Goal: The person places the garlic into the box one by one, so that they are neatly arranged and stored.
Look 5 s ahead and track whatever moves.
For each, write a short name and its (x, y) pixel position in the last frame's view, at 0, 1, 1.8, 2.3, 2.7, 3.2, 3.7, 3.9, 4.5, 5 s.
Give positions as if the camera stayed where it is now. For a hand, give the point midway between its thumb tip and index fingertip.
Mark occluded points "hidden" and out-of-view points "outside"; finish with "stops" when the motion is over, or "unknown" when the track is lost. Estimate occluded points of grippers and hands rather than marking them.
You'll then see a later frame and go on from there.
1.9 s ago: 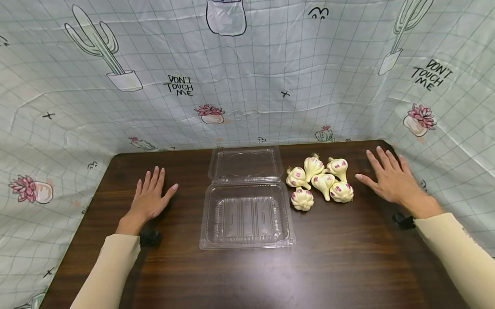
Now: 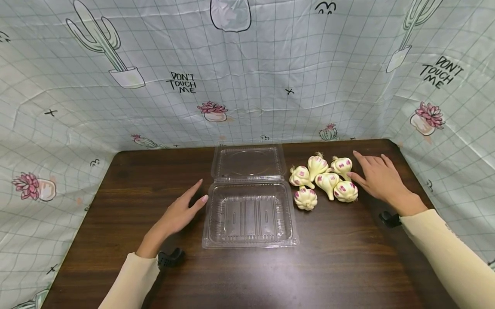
white garlic bulb with purple marks: (343, 167) (343, 167) (342, 167) (344, 166) (345, 166) (343, 166) (346, 161) (346, 157) (331, 157) (307, 171)
left hand: (206, 187) (214, 198) stops
right hand: (351, 163) (347, 165) (342, 165) (344, 165) (343, 164) (341, 165) (345, 160) (345, 157) (329, 156) (305, 170)

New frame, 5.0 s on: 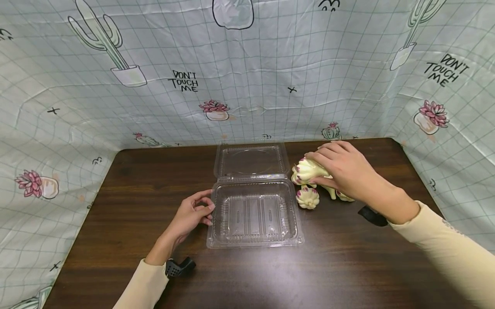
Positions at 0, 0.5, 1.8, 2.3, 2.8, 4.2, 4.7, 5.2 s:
white garlic bulb with purple marks: (309, 170) (289, 184) (245, 204) (239, 205) (235, 206) (231, 202) (234, 201) (235, 199)
right hand: (307, 168) (288, 184) (245, 204) (241, 204) (237, 204) (230, 194) (232, 192) (236, 192)

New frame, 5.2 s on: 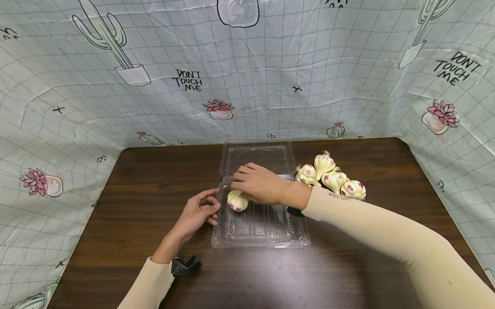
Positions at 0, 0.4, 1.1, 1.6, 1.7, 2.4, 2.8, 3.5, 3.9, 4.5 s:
right hand: (240, 192) (251, 183) (296, 169) (322, 172) (326, 173) (342, 183) (351, 187) (354, 190) (357, 192) (357, 193)

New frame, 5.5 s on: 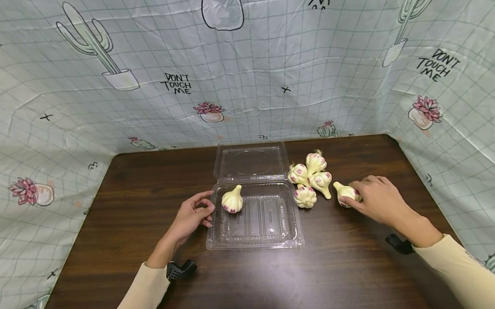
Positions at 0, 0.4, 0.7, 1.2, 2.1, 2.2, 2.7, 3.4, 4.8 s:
white garlic bulb with purple marks: (347, 195) (348, 185) (339, 183) (313, 182) (270, 196) (268, 197) (259, 202) (255, 206) (249, 201)
right hand: (347, 193) (346, 186) (337, 182) (311, 180) (271, 195) (269, 196) (259, 201) (256, 205) (251, 198)

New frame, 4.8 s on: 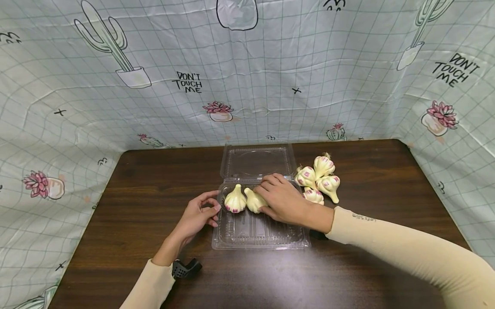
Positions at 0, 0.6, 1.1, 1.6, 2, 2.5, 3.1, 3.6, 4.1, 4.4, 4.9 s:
right hand: (258, 199) (261, 198) (263, 200) (261, 203) (265, 201) (263, 203) (270, 196) (301, 179) (329, 179) (335, 184) (334, 187)

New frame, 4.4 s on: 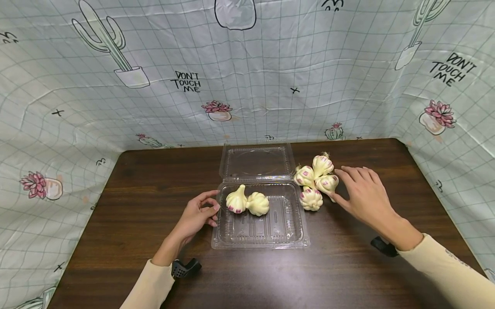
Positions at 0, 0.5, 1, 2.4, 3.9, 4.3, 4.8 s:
white garlic bulb with purple marks: (327, 185) (327, 185) (327, 186) (341, 178) (258, 221) (245, 226) (240, 227)
right hand: (334, 183) (333, 186) (331, 184) (344, 179) (260, 218) (247, 222) (241, 223)

